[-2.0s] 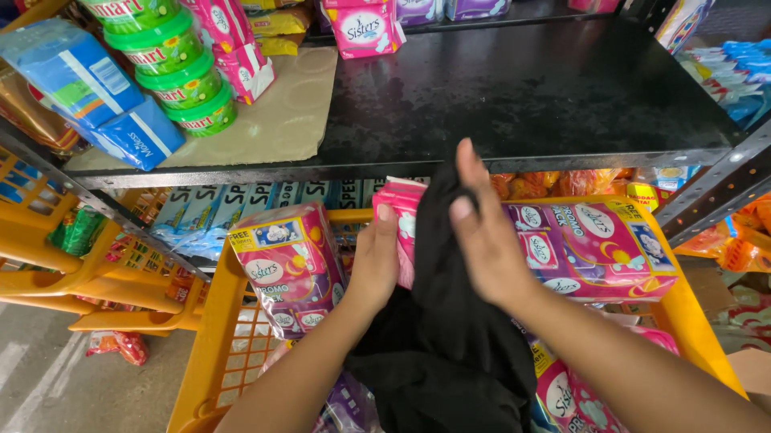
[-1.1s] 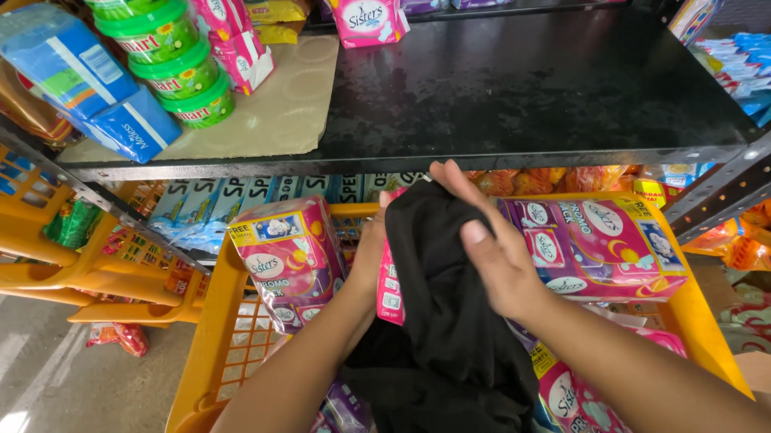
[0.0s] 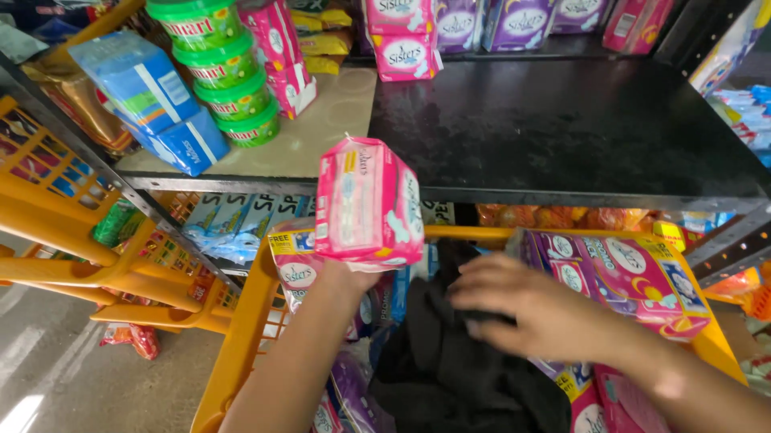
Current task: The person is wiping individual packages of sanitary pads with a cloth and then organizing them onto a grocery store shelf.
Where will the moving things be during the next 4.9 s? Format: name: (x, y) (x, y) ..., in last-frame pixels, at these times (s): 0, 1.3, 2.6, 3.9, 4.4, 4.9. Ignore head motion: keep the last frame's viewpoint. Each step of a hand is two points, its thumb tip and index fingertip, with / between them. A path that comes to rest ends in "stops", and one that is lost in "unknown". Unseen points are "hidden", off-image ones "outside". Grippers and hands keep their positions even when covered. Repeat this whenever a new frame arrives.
black cloth: (464, 355) (457, 241) (457, 241) hidden (569, 293) (572, 281)
pink Sisters pad pack: (369, 204) (451, 62) (473, 67) stops
pink Sisters pad pack: hidden hidden hidden outside outside (435, 248)
left hand: (384, 221)/(386, 210) (436, 92)/(440, 37) (434, 105)/(434, 86) outside/(407, 386) outside (417, 282)/(381, 202)
right hand: (482, 333)/(453, 306) (471, 65)/(465, 24) (519, 38)/(511, 11) unknown

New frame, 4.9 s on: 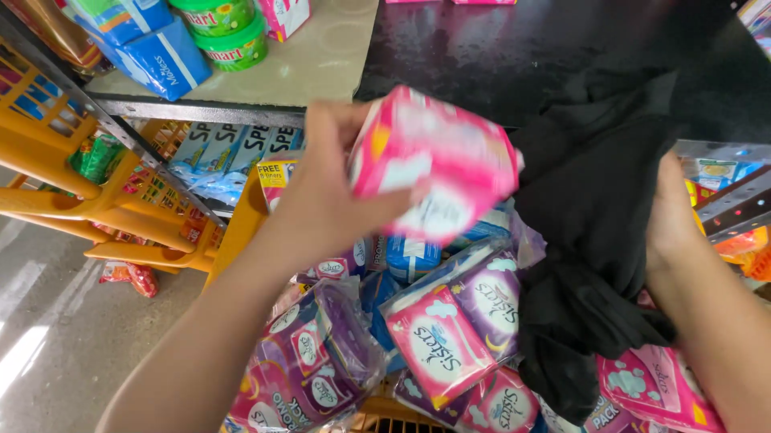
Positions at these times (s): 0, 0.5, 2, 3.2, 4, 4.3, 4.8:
black cloth: (590, 229) (564, 239) (563, 248) (571, 250) (555, 278) (553, 279) (556, 288)
pink Sisters pad pack: (436, 166) hidden (481, 192) (475, 188) (457, 214) (447, 203) (446, 188)
left hand: (413, 213)/(373, 115) (491, 220)/(467, 154) (493, 215)/(466, 171) (478, 228)/(474, 169) (476, 222)/(457, 177) (458, 212)/(463, 174) (457, 202)/(469, 172)
right hand: (620, 147)/(600, 135) (473, 219)/(484, 149) (485, 229)/(479, 175) (560, 159)/(590, 123) (483, 225)/(480, 166) (480, 231)/(479, 163) (475, 238)/(477, 167)

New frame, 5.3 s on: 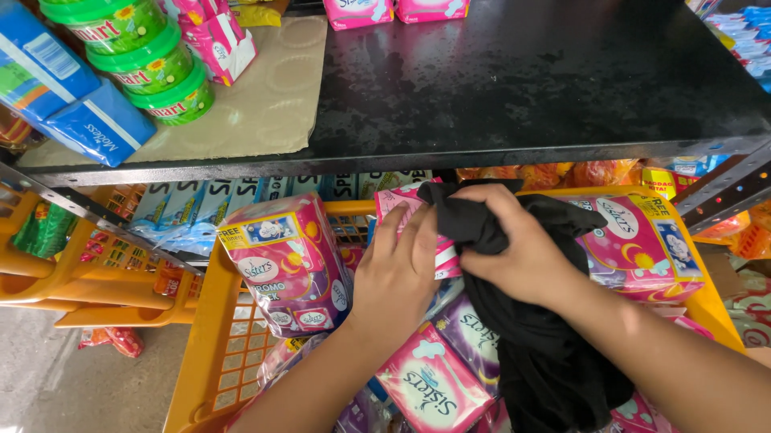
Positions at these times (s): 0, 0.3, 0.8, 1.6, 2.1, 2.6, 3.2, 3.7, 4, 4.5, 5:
black cloth: (542, 313) (546, 297) (548, 313) (549, 298) (556, 315) (553, 315) (561, 301) (550, 288) (551, 294) (547, 302) (534, 287)
pink Sisters pad pack: (418, 231) (427, 232) (420, 235) (426, 231) (421, 233) (437, 235) (449, 240) (428, 243) (424, 207) (430, 224) (433, 210)
left hand: (439, 236)/(435, 202) (441, 237)/(424, 195) (430, 237)/(443, 203) (438, 240)/(431, 198) (434, 243)/(449, 211) (440, 243)/(450, 205) (465, 274)/(446, 207) (455, 266)/(427, 200) (448, 247)/(388, 189) (455, 254)/(417, 200) (439, 249)/(415, 193)
right hand: (465, 255)/(455, 193) (485, 240)/(489, 176) (467, 265)/(455, 197) (494, 230)/(491, 187) (467, 267)/(459, 199) (481, 247)/(476, 186) (473, 233)/(472, 178) (465, 284)/(459, 210) (476, 247)/(476, 173) (467, 258)/(467, 185) (449, 305)/(432, 239)

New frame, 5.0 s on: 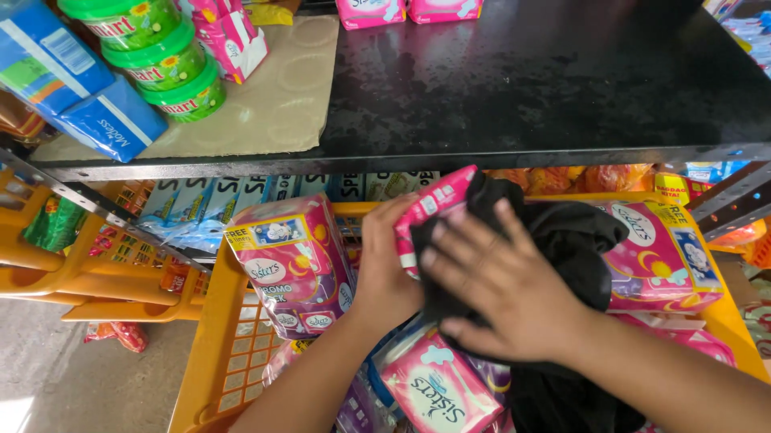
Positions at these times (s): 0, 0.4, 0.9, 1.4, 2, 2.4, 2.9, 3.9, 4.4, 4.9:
black cloth: (536, 301) (540, 298) (530, 309) (548, 321) (552, 327) (530, 315) (530, 317) (535, 324) (536, 324) (528, 325)
pink Sisters pad pack: (434, 219) (433, 215) (438, 212) (450, 228) (434, 269) (405, 250) (408, 251) (415, 263) (402, 253) (404, 250)
left hand: (440, 259)/(415, 202) (442, 261)/(411, 202) (440, 255)/(407, 212) (402, 249)/(408, 229) (390, 233)/(425, 214) (372, 225)/(390, 201) (374, 233)/(389, 219) (374, 232)/(398, 228) (382, 243)/(390, 208) (385, 235)/(391, 193)
right hand: (448, 317)/(432, 249) (454, 309)/(438, 242) (450, 328)/(440, 240) (510, 221)/(508, 197) (488, 245)/(481, 219) (459, 308)/(442, 251) (460, 307)/(444, 262) (468, 301)/(442, 260) (457, 308)/(432, 255) (458, 303)/(437, 259)

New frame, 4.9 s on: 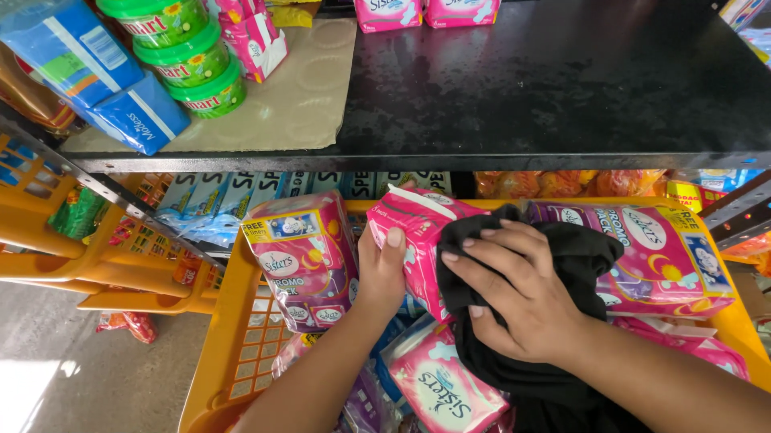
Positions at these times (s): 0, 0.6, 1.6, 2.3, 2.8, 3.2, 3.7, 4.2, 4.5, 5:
pink Sisters pad pack: (419, 247) (429, 242) (418, 238) (429, 243) (429, 257) (436, 259) (407, 239) (439, 251) (428, 252) (432, 259)
left hand: (402, 231)/(408, 191) (434, 256)/(421, 185) (421, 237)/(413, 186) (423, 243)/(413, 185) (377, 212)/(419, 193) (438, 265)/(422, 199) (355, 212)/(386, 182) (420, 266)/(421, 190) (425, 267)/(428, 191) (459, 289)/(434, 209)
right hand: (471, 300)/(453, 256) (493, 301)/(464, 253) (469, 277)/(455, 222) (513, 242)/(498, 198) (523, 209)/(504, 219) (472, 244)/(448, 207) (484, 280)/(476, 254) (483, 232)/(464, 190) (455, 277)/(429, 233) (452, 274)/(431, 224)

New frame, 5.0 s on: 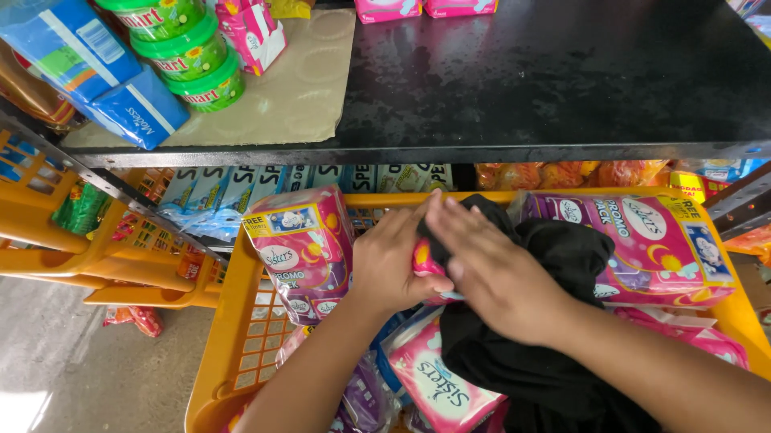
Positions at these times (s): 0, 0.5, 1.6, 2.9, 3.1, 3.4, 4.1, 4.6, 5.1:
black cloth: (530, 331) (536, 333) (511, 330) (523, 332) (518, 336) (525, 339) (526, 334) (526, 321) (522, 329)
pink Sisters pad pack: (430, 256) (440, 257) (420, 236) (429, 241) (439, 227) (441, 230) (451, 221) (447, 233) (459, 224)
left hand: (457, 287)/(432, 205) (414, 260)/(423, 204) (391, 232)/(419, 217) (369, 238)/(404, 224) (383, 217)/(414, 185) (443, 306)/(437, 190) (461, 296)/(447, 194) (419, 290)/(442, 231) (440, 293)/(404, 179)
right hand: (450, 271)/(428, 221) (478, 232)/(461, 222) (444, 263)/(449, 201) (480, 207)/(466, 179) (477, 246)/(479, 179) (481, 261)/(476, 194) (491, 240)/(489, 176) (537, 189)/(508, 148) (527, 228)/(518, 170)

